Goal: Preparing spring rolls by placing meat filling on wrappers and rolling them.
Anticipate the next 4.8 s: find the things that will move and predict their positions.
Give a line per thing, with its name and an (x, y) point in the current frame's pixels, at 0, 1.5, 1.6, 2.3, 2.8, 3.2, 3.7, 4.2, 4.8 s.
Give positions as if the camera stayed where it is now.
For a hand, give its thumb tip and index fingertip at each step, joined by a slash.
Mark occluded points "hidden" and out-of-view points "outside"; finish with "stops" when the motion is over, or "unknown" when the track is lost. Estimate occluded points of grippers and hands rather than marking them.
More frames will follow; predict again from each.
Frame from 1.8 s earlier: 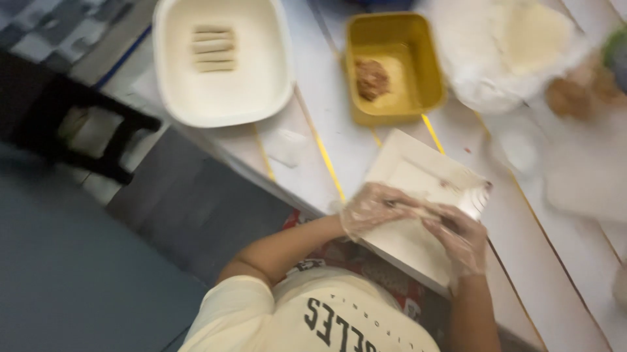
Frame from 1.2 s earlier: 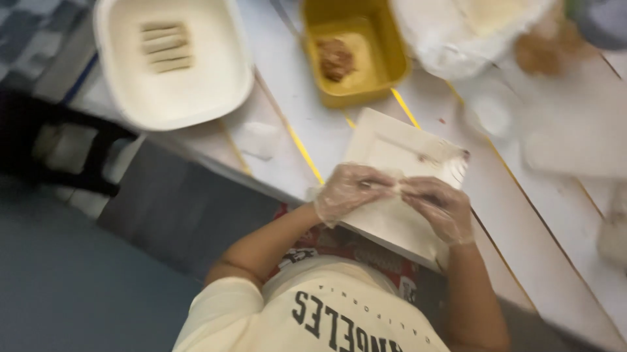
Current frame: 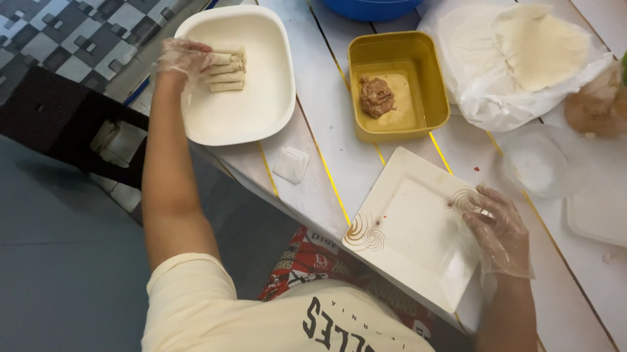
rolled spring roll: (219, 59) hidden hidden (239, 56) stops
left hand: (212, 53)/(214, 58) (247, 38)/(244, 22) (315, 25)/(323, 10) (500, 26)/(497, 20) (492, 15)/outside outside/(489, 3) (496, 18)/(480, 5) (457, 28)/(465, 14) (488, 28)/(489, 24)
right hand: (468, 220)/(476, 199) (485, 212)/(487, 202) (493, 213)/(493, 204) (487, 210)/(487, 201) (490, 209)/(487, 200) (487, 205)/(487, 198) stops

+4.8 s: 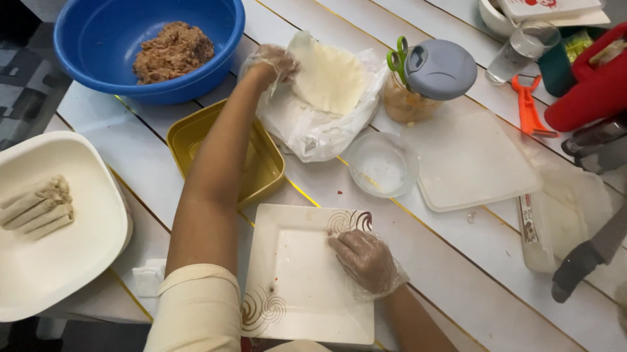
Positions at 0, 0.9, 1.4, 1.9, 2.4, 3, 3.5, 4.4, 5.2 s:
thin spring roll wrapper: hidden hidden hidden hidden hidden (310, 76) (314, 72) (329, 77) (325, 86)
stack of spring roll wrappers: (326, 76) (318, 55) (328, 85) (329, 93) (324, 96) (322, 100) stops
left hand: (292, 73)/(293, 69) (301, 22)/(295, 15) (324, 120)/(328, 93) (314, 85)/(336, 57) (314, 89)/(336, 76) (324, 114)/(319, 113) (326, 115)/(320, 111) (316, 64)/(314, 68) (324, 66)/(324, 64)
right hand: (339, 243)/(331, 239) (339, 245)/(332, 244) (336, 241)/(337, 244) (334, 242)/(334, 243) (332, 246)/(328, 245) (329, 247)/(331, 247) (329, 245)/(330, 246) (335, 243)/(329, 242) (335, 123)/(320, 116)

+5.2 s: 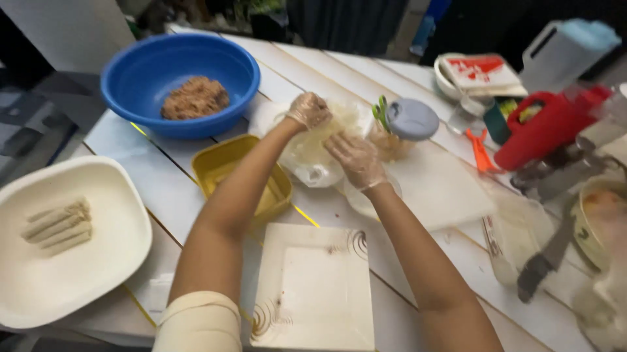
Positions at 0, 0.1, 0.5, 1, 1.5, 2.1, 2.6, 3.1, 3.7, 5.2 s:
thin spring roll wrapper: (328, 127) (329, 114) (293, 89) (263, 63) (319, 120) (426, 191) (328, 313) (317, 287) (309, 285) (309, 285)
left hand: (326, 113)/(326, 112) (319, 106)/(319, 105) (277, 66)/(277, 69) (257, 39)/(261, 46) (322, 93)/(324, 90) (335, 150)/(349, 124) (309, 292)/(320, 251) (294, 262)/(297, 244) (213, 262)/(190, 248) (216, 256)/(199, 243)
right hand: (339, 153)/(329, 146) (331, 147)/(326, 145) (336, 150)/(332, 151) (347, 144)/(330, 132) (339, 121)/(338, 118) (428, 182)/(431, 171) (346, 285)/(341, 269) (337, 257)/(338, 242) (233, 197)/(228, 190) (242, 187)/(245, 181)

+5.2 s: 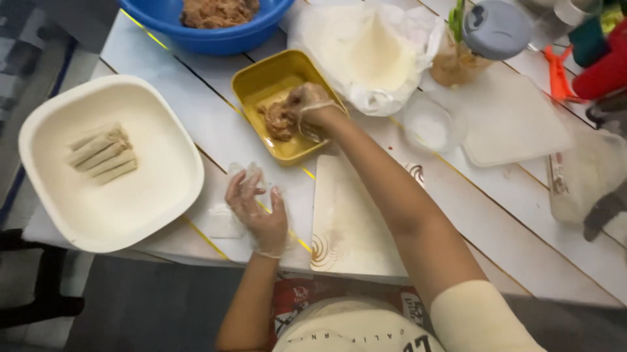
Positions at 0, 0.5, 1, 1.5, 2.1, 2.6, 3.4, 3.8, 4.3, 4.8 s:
thin spring roll wrapper: (355, 217) (355, 217) (355, 217) (355, 217) (355, 217) (385, 214) (383, 219) (382, 204) (378, 202) (378, 202)
small portion of meat filling: (291, 108) (298, 107) (291, 86) (304, 77) (488, 188) (464, 220) (442, 222) (375, 223) (380, 219) (381, 232)
left hand: (275, 187)/(258, 173) (273, 188)/(261, 174) (273, 187)/(259, 173) (268, 187)/(256, 174) (318, 195)/(315, 184) (358, 182)/(359, 182) (342, 202)/(339, 194) (347, 227)/(349, 217) (372, 227)/(372, 222) (366, 235)/(369, 227)
right hand: (285, 113)/(288, 106) (296, 102)/(303, 105) (289, 81)/(301, 86) (308, 81)/(308, 77) (495, 194)/(491, 186) (471, 225)/(468, 214) (446, 233)/(443, 217) (377, 232)/(372, 223) (375, 228)/(373, 217) (388, 238)/(387, 227)

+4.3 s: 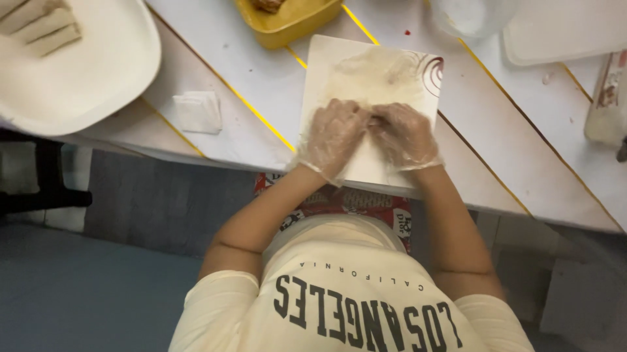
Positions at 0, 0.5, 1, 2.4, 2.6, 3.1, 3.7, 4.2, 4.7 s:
small portion of meat filling: (372, 120) (370, 134) (379, 129) (369, 130) (369, 130) (364, 131) (373, 131) stops
left hand: (363, 130)/(363, 124) (355, 139)/(358, 129) (370, 126)/(366, 132) (367, 136)/(363, 128) (366, 132)/(358, 128) (360, 129)/(356, 123) (367, 135)/(364, 137) (363, 133)/(360, 131) (354, 136)/(351, 136)
right hand: (365, 129)/(365, 117) (377, 140)/(378, 126) (373, 136)/(379, 128) (372, 140)/(370, 129) (371, 141)/(370, 131) (369, 140)/(367, 132) (378, 141)/(378, 128) (379, 134)/(379, 129) (377, 139)/(376, 132)

